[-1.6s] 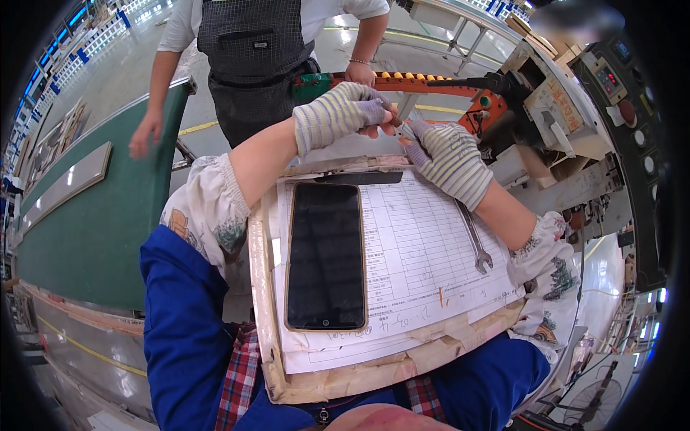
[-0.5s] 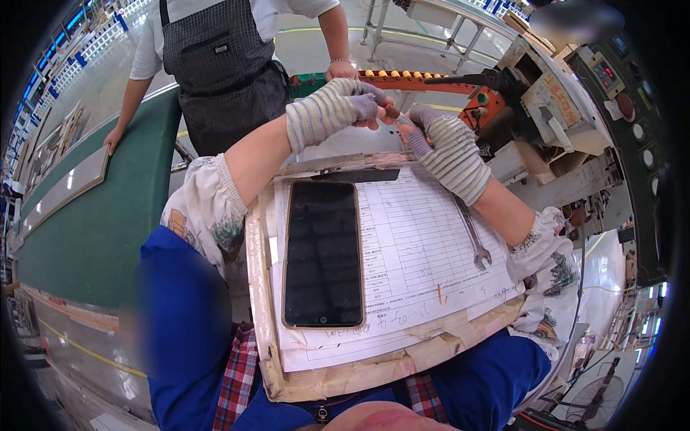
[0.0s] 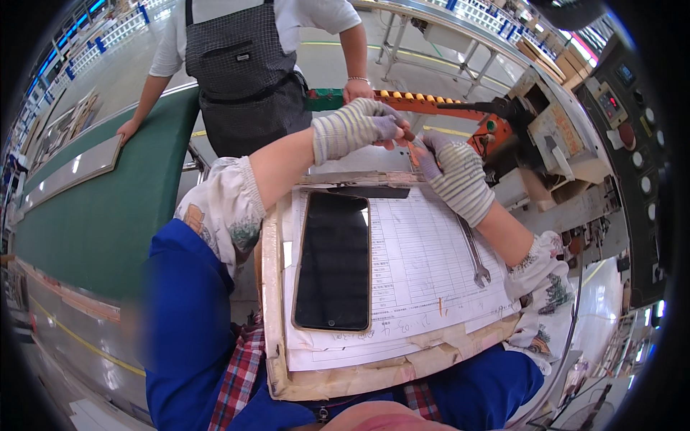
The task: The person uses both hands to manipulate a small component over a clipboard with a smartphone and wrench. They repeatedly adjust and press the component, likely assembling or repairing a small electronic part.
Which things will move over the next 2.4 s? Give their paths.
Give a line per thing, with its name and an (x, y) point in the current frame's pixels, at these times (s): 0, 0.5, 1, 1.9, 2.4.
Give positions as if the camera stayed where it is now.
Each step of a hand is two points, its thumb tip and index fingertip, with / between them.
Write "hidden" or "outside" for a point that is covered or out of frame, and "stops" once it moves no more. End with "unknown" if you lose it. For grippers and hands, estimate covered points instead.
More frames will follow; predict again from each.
small brown stick-shaped component: (411, 137) (410, 139) (411, 140) (403, 150) (395, 180)
thin metal blade: (410, 156) (412, 158) (412, 158) (389, 136) (395, 149)
left hand: (401, 133)/(409, 127) (404, 135)/(406, 131) (404, 136)/(406, 132) (395, 115)/(406, 112) (402, 113)/(404, 120)
right hand: (412, 144)/(416, 132) (418, 151)/(427, 145) (419, 153)/(428, 148) (419, 161)/(423, 153) (410, 189)/(413, 172)

